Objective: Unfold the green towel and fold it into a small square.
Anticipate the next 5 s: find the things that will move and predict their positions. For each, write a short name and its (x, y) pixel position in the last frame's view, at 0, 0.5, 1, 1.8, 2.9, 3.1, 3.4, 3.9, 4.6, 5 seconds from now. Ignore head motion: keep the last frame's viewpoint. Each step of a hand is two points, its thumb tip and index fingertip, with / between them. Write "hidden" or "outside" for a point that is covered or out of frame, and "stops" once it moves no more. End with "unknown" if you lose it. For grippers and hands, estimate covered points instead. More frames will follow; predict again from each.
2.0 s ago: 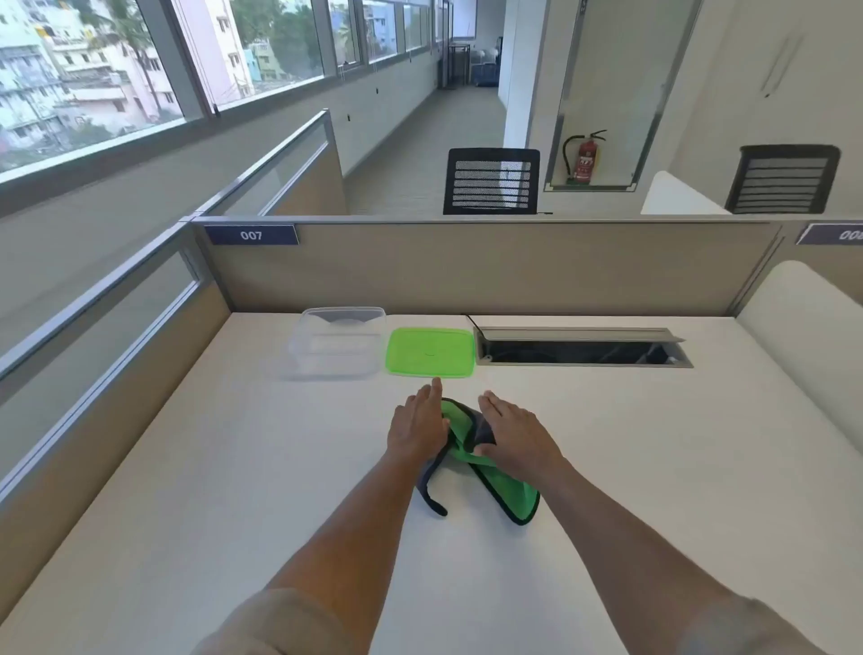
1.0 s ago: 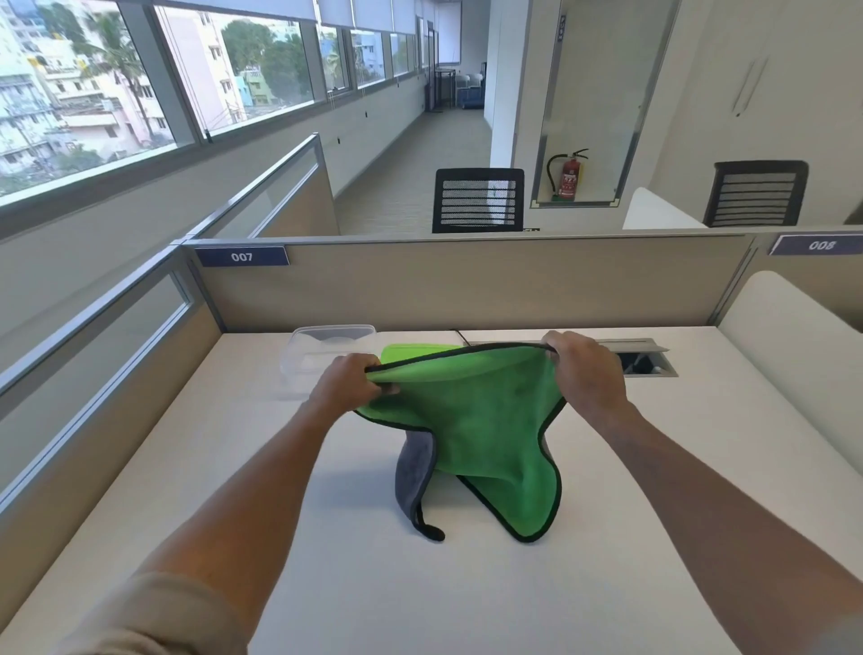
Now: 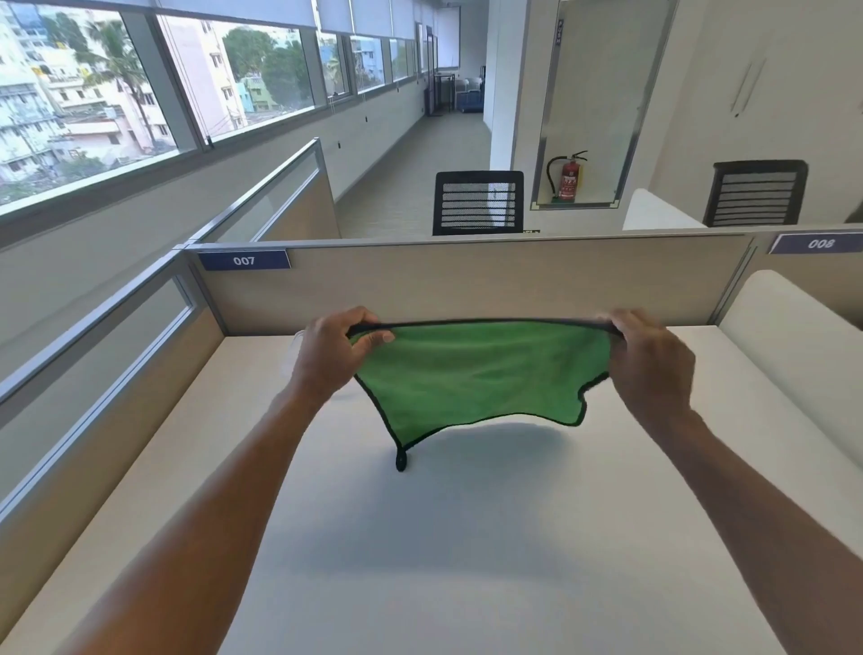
green towel with black trim: (483, 371) (483, 497) (488, 501) (482, 484) (483, 482) (482, 483) (479, 481) (474, 475) (518, 480) (532, 485)
left hand: (386, 334)/(378, 330) (381, 491)/(377, 491) (379, 468)/(376, 469) (378, 444)/(377, 447) (389, 454)/(378, 442) (390, 459)/(381, 455) (387, 461)/(373, 467) (391, 427)/(385, 433) (515, 414)/(518, 421) (556, 429)/(558, 433)
right hand: (619, 337)/(604, 319) (604, 509)/(591, 506) (596, 483)/(595, 476) (570, 426)/(573, 419) (414, 539)/(419, 513) (386, 554)/(395, 520) (392, 570)/(383, 552) (409, 492)/(404, 485) (534, 497)/(532, 490) (588, 516)/(588, 504)

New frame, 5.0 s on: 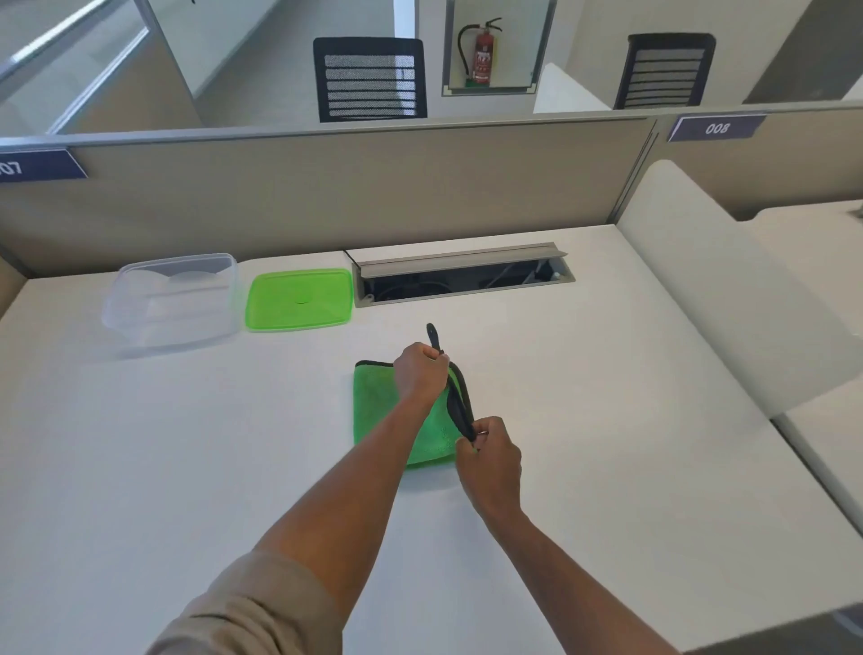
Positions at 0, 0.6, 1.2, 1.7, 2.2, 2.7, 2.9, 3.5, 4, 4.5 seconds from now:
green towel with black trim: (415, 421) (417, 407) (412, 409) (410, 410) (412, 401) (414, 393) (410, 387) stops
left hand: (443, 356)/(444, 362) (414, 421)/(412, 399) (375, 458)/(383, 429) (380, 475)/(381, 439) (363, 429)/(362, 421) (357, 392)/(348, 415) (356, 384)/(346, 410) (380, 374)/(365, 351) (427, 391)/(417, 360) (415, 386)/(412, 353)
right hand: (470, 447)/(471, 435) (454, 469)/(442, 431) (459, 464)/(442, 433) (469, 439)/(452, 426) (462, 423)/(461, 411) (458, 382)/(464, 381) (454, 368)/(461, 368) (448, 355)/(457, 357) (452, 356)/(459, 347) (409, 377)/(408, 354)

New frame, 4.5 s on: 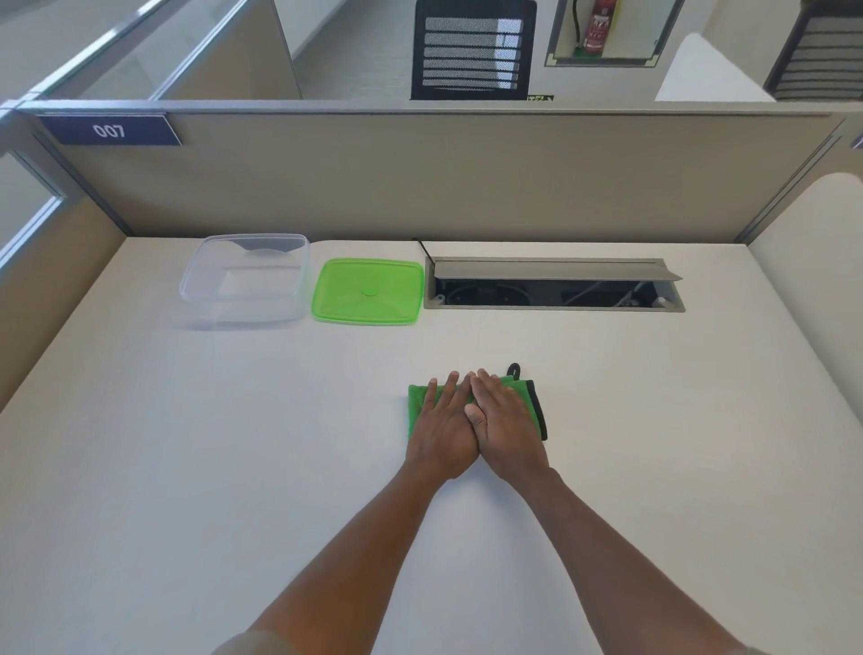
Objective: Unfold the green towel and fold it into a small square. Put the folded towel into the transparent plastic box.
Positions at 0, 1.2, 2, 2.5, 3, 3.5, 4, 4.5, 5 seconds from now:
green towel with black trim: (476, 408) (469, 414) (473, 415) (458, 404) (402, 396) (307, 341) (238, 255) (259, 265) (260, 275)
left hand: (477, 414)/(480, 375) (438, 408)/(405, 419) (446, 405)/(446, 405) (422, 398)/(429, 389) (347, 385)/(351, 381) (238, 326)/(243, 338) (170, 239)/(169, 258) (197, 249)/(189, 257) (211, 258)/(211, 248)
right hand: (472, 403)/(474, 375) (493, 413)/(540, 394) (502, 410)/(545, 394) (507, 398)/(512, 404) (449, 391)/(454, 385) (351, 335)/(359, 327) (268, 240)/(279, 236) (282, 249)/(293, 245) (284, 256)/(287, 243)

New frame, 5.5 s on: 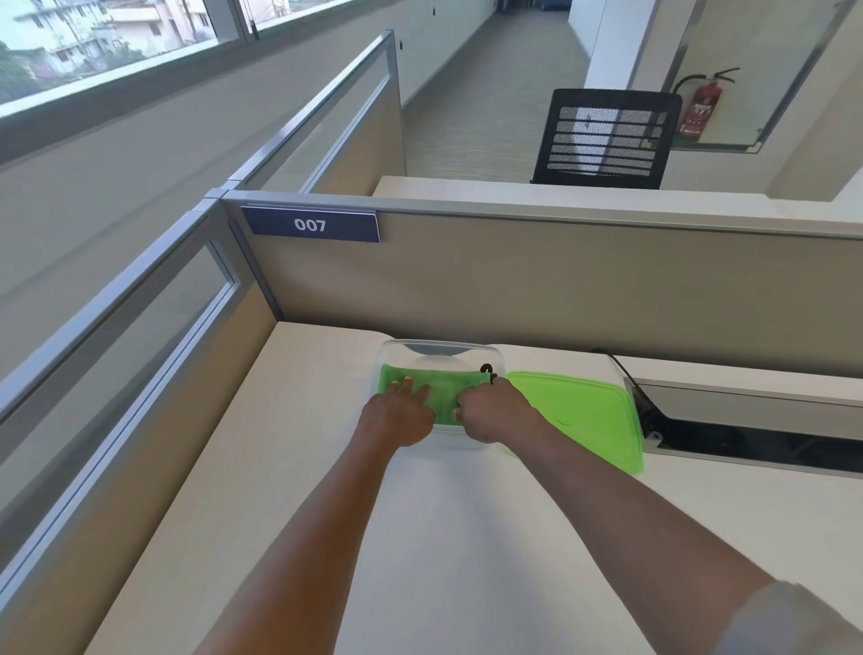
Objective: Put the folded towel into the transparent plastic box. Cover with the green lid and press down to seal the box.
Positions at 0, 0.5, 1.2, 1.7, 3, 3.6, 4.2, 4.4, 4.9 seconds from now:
green plastic lid: (573, 421) (573, 421) (573, 421) (568, 421) (604, 417) (487, 398) (439, 389) (438, 388) (435, 395)
left hand: (425, 405)/(424, 383) (422, 418)/(422, 397) (487, 402)/(492, 383) (524, 500)/(542, 488) (553, 432)/(536, 404) (438, 407)/(408, 367) (402, 369)/(377, 345) (401, 371)/(377, 347) (395, 379)/(375, 353)
right hand: (462, 407)/(471, 412) (479, 419)/(480, 426) (526, 388)/(510, 353) (666, 478)/(640, 441) (724, 452)/(718, 440) (572, 373)/(586, 362) (494, 382)/(512, 367) (492, 383)/(508, 368) (487, 389)/(503, 367)

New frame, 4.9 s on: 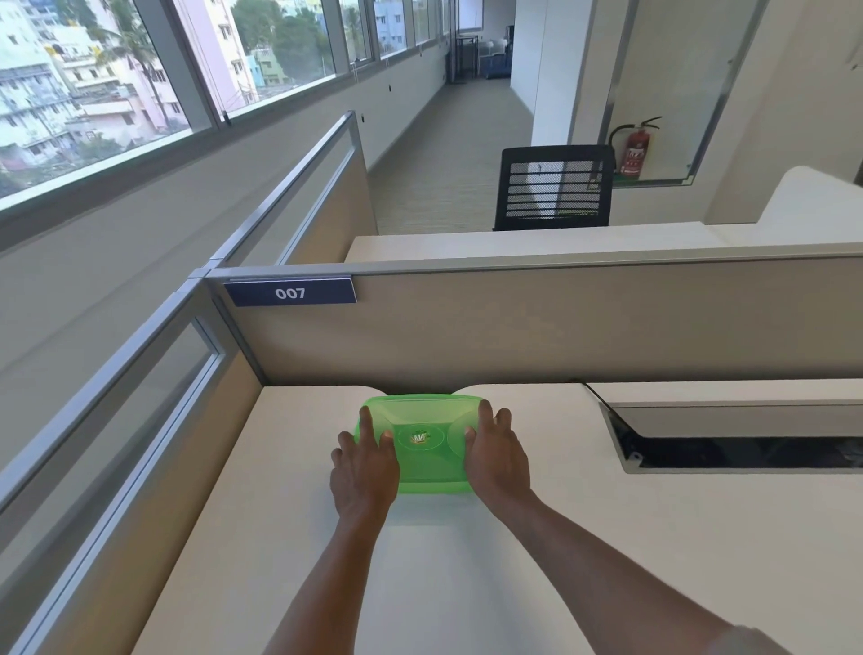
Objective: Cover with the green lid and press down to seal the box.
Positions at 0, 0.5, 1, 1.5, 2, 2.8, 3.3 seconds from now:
left hand: (382, 431)/(361, 407) (384, 432)/(360, 402) (382, 434)/(357, 400) (383, 433)/(359, 401) (382, 434)/(358, 401) (384, 438)/(362, 408) (428, 440)/(412, 408)
right hand: (470, 430)/(483, 407) (472, 427)/(486, 400) (472, 425)/(485, 399) (472, 424)/(485, 394) (473, 425)/(485, 395) (471, 427)/(488, 401) (441, 438)/(445, 406)

